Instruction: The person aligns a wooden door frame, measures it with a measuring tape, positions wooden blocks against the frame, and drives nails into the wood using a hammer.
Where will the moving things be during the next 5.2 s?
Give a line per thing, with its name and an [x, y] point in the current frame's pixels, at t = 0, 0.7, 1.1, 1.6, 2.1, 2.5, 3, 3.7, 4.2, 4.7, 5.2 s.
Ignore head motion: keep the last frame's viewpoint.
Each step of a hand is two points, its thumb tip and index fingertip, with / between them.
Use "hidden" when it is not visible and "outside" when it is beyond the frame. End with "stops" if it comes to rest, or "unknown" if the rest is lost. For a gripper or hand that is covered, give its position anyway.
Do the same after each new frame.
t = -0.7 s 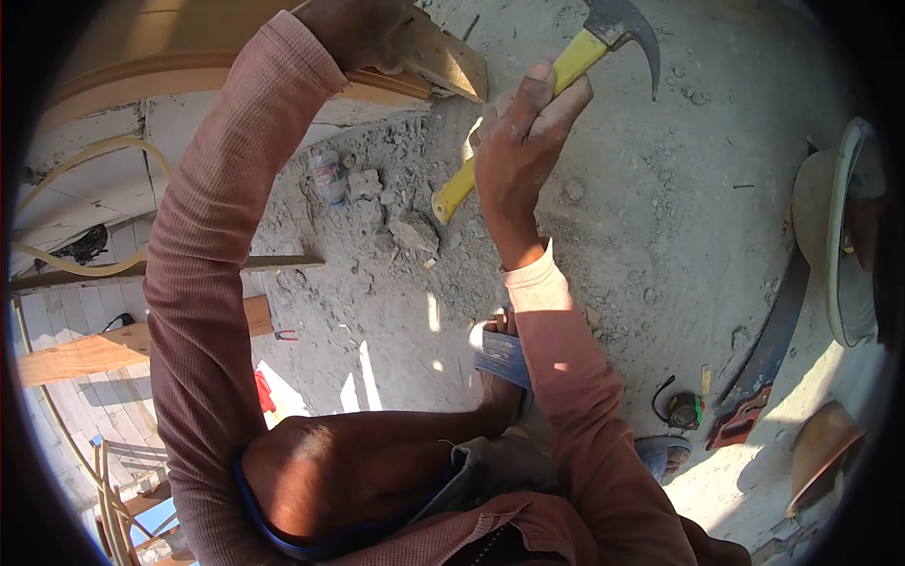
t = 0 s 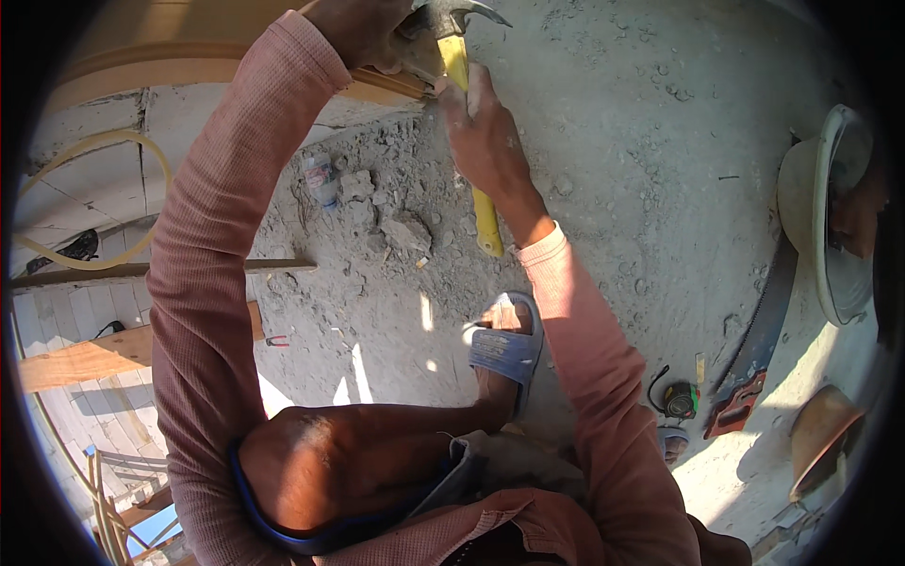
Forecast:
claw hammer with yellow handle: [464, 106] [461, 287] [456, 325] [493, 315] [551, 298] [578, 275] [565, 149] [486, 136] [458, 138] [517, 134] [470, 134]
thin metal nail: [728, 177] [728, 177] [728, 177] hidden hidden hidden hidden [448, 47] [435, 47] stops
left hand: [397, 47]/outside [571, 138]/[569, 112] [709, 183]/[699, 168] [717, 178]/[711, 164] [467, 60]/[471, 53] [444, 41]/[451, 41] [443, 40]/[451, 50] [437, 50]/[445, 70] [402, 58]/[326, 78] [402, 54]/[335, 75] [412, 55]/[346, 78]
right hand: [486, 60]/[489, 66] [439, 289]/[452, 275] [430, 349]/[437, 334] [455, 339]/[452, 322] [530, 283]/[537, 267] [563, 251]/[563, 255] [580, 132]/[562, 132] [509, 106]/[503, 111] [487, 104]/[487, 117] [553, 110]/[528, 114] [538, 106]/[525, 118]

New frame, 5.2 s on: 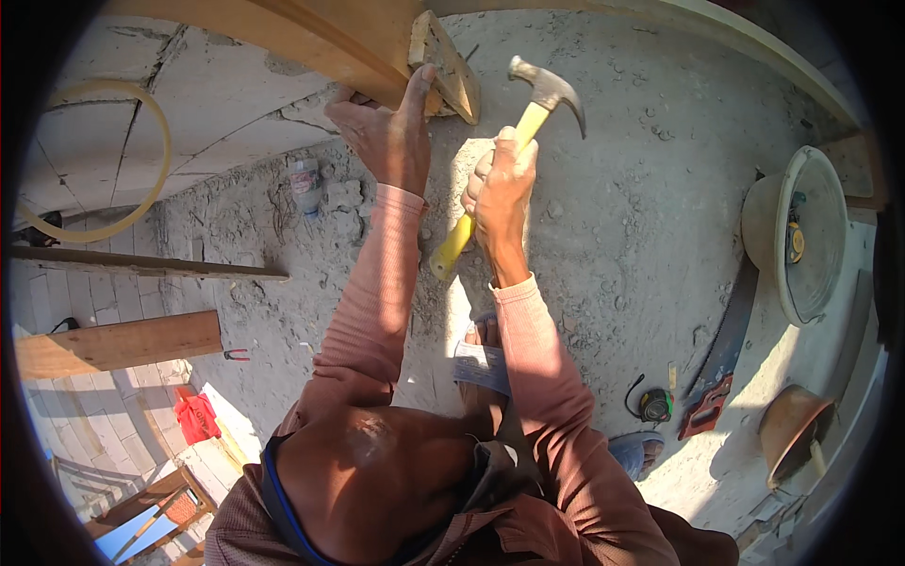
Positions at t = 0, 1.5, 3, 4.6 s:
claw hammer with yellow handle: [511, 156] [596, 224] stops
left hand: [431, 75]/[358, 87] [414, 115]/[398, 108] [368, 22]/[289, 50] [375, 89]/[357, 85]
right hand: [540, 138]/[524, 148] [582, 213]/[588, 221] [450, 98]/[444, 25] [436, 104]/[456, 10]

